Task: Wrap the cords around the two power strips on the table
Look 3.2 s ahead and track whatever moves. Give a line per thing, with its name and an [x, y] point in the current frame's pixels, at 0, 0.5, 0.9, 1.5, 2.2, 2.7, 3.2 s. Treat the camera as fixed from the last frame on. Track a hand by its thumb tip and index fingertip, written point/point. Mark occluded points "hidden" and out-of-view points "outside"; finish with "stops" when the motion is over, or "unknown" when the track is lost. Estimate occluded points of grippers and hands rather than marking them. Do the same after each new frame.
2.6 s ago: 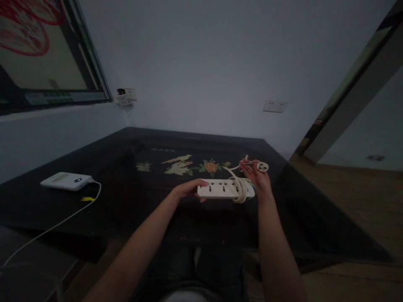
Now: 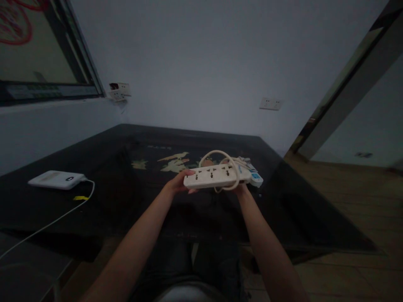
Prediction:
white power strip with cream cord: [217, 176] [216, 188] [206, 161] [221, 178] [220, 190] [199, 151] [164, 158]
left hand: [195, 174]/[205, 179] [202, 181]/[203, 189] [194, 162]/[200, 164] [199, 176]/[206, 181] [207, 185]/[208, 194] [196, 162]/[203, 167] [164, 161]/[168, 161]
right hand: [227, 165]/[227, 164] [252, 160]/[253, 156] [241, 160]/[242, 158] [232, 163]/[232, 162] [234, 128]/[231, 119] [188, 162]/[180, 156] [168, 192]/[158, 189]

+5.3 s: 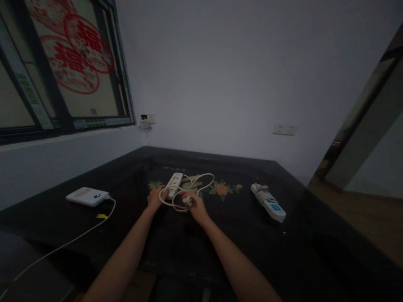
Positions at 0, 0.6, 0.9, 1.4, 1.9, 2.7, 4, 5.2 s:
white power strip with cream cord: [174, 185] [172, 183] [171, 183] [171, 184] [168, 190] [174, 193] [204, 207] [191, 191]
left hand: [168, 190]/[166, 186] [183, 191]/[182, 193] [181, 185]/[180, 187] [184, 187]/[185, 187] [184, 185]/[185, 186] [182, 196]/[176, 190] [193, 215]/[199, 200] [193, 198]/[189, 186]
right hand: [186, 202]/[182, 198] [207, 181]/[205, 181] [205, 179]/[204, 178] [194, 181]/[196, 178] [204, 201]/[202, 198] [209, 197]/[208, 199] [228, 189]/[226, 191] [205, 206]/[205, 209]

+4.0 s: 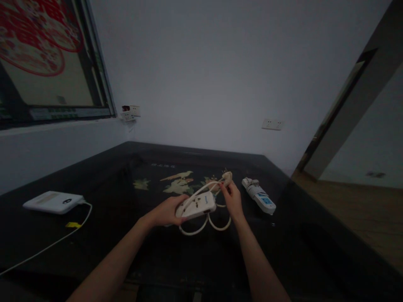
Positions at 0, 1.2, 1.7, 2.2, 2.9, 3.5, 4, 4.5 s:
white power strip with cream cord: [195, 206] [181, 189] [181, 193] [182, 193] [182, 192] [183, 193] [182, 193] [186, 196]
left hand: [184, 216]/[190, 199] [184, 197]/[179, 184] [184, 199]/[177, 188] [185, 199]/[180, 188] [185, 199]/[179, 188] [185, 200]/[180, 188] [185, 201]/[180, 188] [186, 207]/[185, 187]
right hand: [221, 185]/[219, 188] [197, 205]/[197, 208] [213, 190]/[210, 192] unknown

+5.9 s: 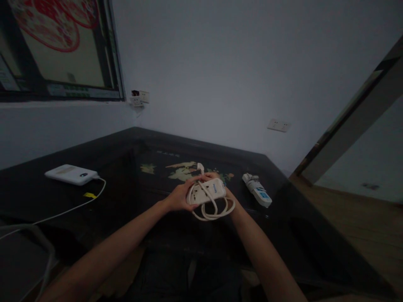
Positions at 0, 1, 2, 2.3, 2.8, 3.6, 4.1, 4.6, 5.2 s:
white power strip with cream cord: [205, 192] [200, 200] [195, 193] [195, 193] [195, 193] [173, 174] [166, 173] [163, 174] [163, 174]
left hand: [198, 207]/[201, 179] [201, 207]/[205, 189] [197, 188]/[195, 180] [197, 189]/[196, 179] [196, 190]/[195, 179] [170, 171]/[171, 162] [162, 168]/[163, 163] [160, 168]/[158, 164] [162, 167]/[157, 165]
right hand: [200, 176]/[202, 181] [184, 171]/[186, 172] [198, 200]/[197, 189] [202, 199]/[199, 185] [196, 205]/[194, 191] [197, 203]/[193, 198] [196, 205]/[193, 205] [196, 206]/[193, 206] [199, 204]/[195, 204]

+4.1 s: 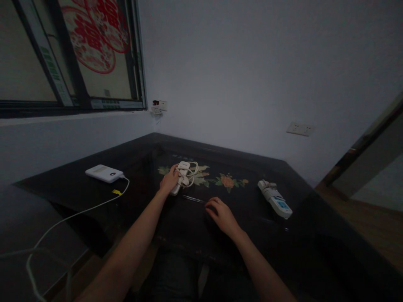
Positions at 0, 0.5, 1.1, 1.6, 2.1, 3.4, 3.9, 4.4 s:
left hand: [177, 171]/[177, 166] [175, 170]/[173, 167] [177, 170]/[172, 168] [178, 172]/[171, 172] [183, 173]/[179, 166] [181, 176]/[177, 170] stops
right hand: [208, 209]/[204, 208] [208, 210]/[205, 210] [211, 208]/[207, 208] [193, 169]/[192, 162] [195, 163]/[196, 161] [193, 169]/[195, 166] unknown

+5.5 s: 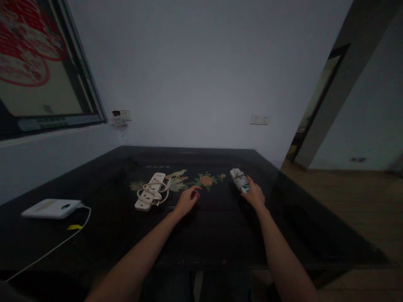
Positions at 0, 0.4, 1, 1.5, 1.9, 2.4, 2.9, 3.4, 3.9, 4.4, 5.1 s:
blue-labelled power strip with grey cord: [242, 183] [207, 185] [202, 191] [200, 191] [198, 190] [195, 189] [198, 191] [198, 190] [199, 185] [206, 182] [207, 187]
left hand: [196, 194]/[202, 190] [197, 189]/[197, 180] [199, 190]/[199, 185] [196, 187]/[196, 185] [192, 184]/[193, 183] [188, 182]/[190, 181] [196, 187]/[197, 183] [195, 185]/[196, 183] [181, 177]/[184, 177] [196, 190]/[196, 191] [182, 177]/[183, 181]
right hand: [242, 192]/[248, 176] [216, 199]/[212, 179] [212, 204]/[206, 185] [209, 203]/[203, 184] [207, 203]/[202, 184] [203, 202]/[200, 182] [201, 204]/[199, 183] [201, 203]/[200, 184] [201, 201]/[204, 181] [206, 197]/[211, 175] [214, 200]/[214, 180]

